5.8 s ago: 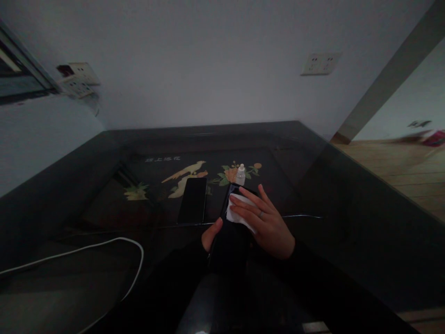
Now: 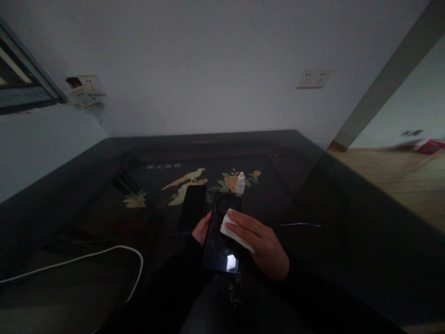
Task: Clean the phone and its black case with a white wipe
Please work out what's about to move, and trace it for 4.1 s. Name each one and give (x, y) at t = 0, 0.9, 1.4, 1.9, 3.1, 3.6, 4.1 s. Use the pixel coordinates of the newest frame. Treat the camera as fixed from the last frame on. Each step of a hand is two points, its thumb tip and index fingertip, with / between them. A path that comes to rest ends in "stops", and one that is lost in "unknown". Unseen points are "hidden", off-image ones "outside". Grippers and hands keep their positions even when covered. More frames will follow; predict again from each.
black phone case with charm: hidden (223, 235) hidden hidden (208, 219) (213, 220) (225, 230)
white wipe: (235, 231) (213, 263) (214, 259) (223, 240) (226, 243) (224, 252) (219, 236)
right hand: (244, 235)/(224, 226) (225, 264)/(206, 257) (224, 267)/(205, 259) (227, 257)/(212, 246) (234, 257)/(217, 246) (233, 257)/(216, 247) (225, 247)/(210, 234)

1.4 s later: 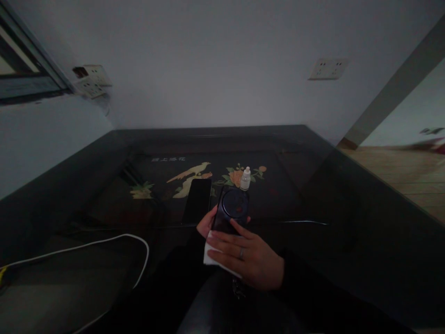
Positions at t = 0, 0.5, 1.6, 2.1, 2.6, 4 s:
black phone case with charm: hidden hidden (213, 213) (217, 214) (229, 225) (222, 221)
white wipe: (218, 252) (227, 234) (231, 238) (228, 247) (223, 230) (244, 217)
right hand: (228, 261)/(210, 252) (231, 251)/(217, 239) (239, 251)/(222, 241) (237, 252)/(221, 241) (229, 241)/(214, 228) (251, 229)/(236, 215)

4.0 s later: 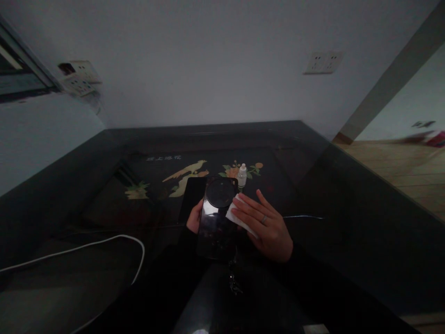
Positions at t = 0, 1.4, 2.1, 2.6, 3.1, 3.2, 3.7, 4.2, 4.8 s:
black phone case with charm: (218, 218) (219, 219) (227, 225) (224, 223) (221, 220) (219, 220) (216, 218) (214, 216) (218, 219)
white wipe: (239, 213) (228, 225) (218, 228) (212, 253) (215, 251) (225, 226) (225, 235) (225, 257) (235, 221)
right hand: (247, 225)/(231, 212) (232, 236)/(219, 226) (222, 247)/(207, 229) (220, 263)/(202, 250) (224, 260)/(208, 248) (228, 246)/(213, 235) (232, 251)/(215, 240) (235, 266)/(218, 255) (242, 237)/(225, 224)

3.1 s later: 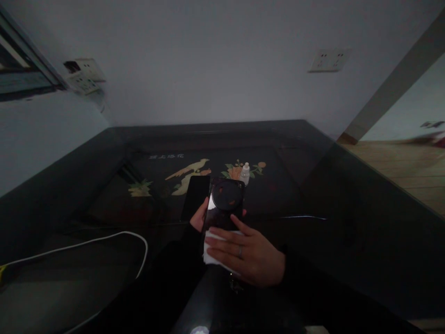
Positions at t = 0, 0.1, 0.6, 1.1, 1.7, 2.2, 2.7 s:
black phone case with charm: (224, 219) (222, 219) (219, 217) (217, 215) (221, 218) (221, 219) (228, 227)
white wipe: (218, 250) (228, 224) (228, 234) (228, 255) (239, 219) (249, 213) (251, 201)
left hand: (210, 196)/(233, 197) (208, 196)/(229, 194) (205, 195)/(230, 195) (204, 194)/(233, 196) (211, 197)/(233, 199) (210, 197)/(234, 200) (215, 203)/(242, 210)
right hand: (227, 258)/(211, 247) (231, 245)/(216, 233) (235, 249)/(219, 239) (239, 265)/(221, 253) (245, 236)/(228, 223) (255, 227)/(239, 214) (259, 214)/(243, 197)

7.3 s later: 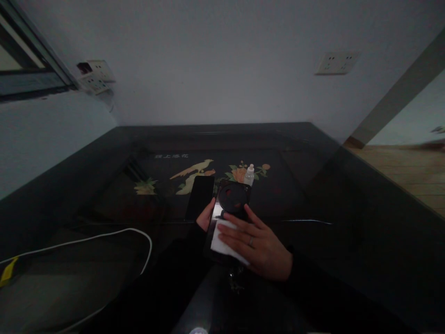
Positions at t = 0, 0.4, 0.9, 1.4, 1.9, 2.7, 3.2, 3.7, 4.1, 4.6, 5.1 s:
black phone case with charm: (227, 223) (228, 221) (223, 218) (223, 217) (222, 219) (226, 221) (227, 223) (227, 225) (227, 224) (230, 233) (237, 240)
white wipe: (227, 240) (228, 245) (237, 231) (240, 233) (243, 233) (253, 221) (256, 212) (257, 211) (257, 211) (259, 208) (255, 213)
left hand: (218, 197)/(233, 200) (219, 200)/(238, 200) (213, 197)/(239, 200) (213, 197)/(241, 204) (215, 196)/(235, 198) (216, 197)/(240, 200) unknown
right hand: (234, 252)/(219, 240) (236, 253)/(222, 244) (243, 245)/(229, 233) (247, 252)/(231, 238) (251, 250)/(236, 236) (259, 230)/(245, 219) (264, 220)/(248, 208) (263, 218)/(249, 207) (263, 219)/(249, 208) (267, 215)/(253, 208) (262, 222)/(250, 219)

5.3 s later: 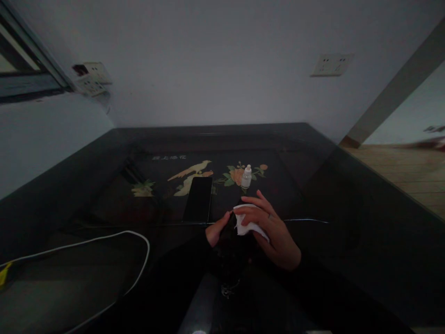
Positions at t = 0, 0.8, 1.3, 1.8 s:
black phone case with charm: (236, 241) (235, 239) (234, 237) (232, 233)
white wipe: (248, 221) (251, 207) (237, 223) (237, 221)
right hand: (253, 229)/(241, 228) (260, 214)/(245, 204) (245, 229)/(231, 222) (243, 232)/(229, 226)

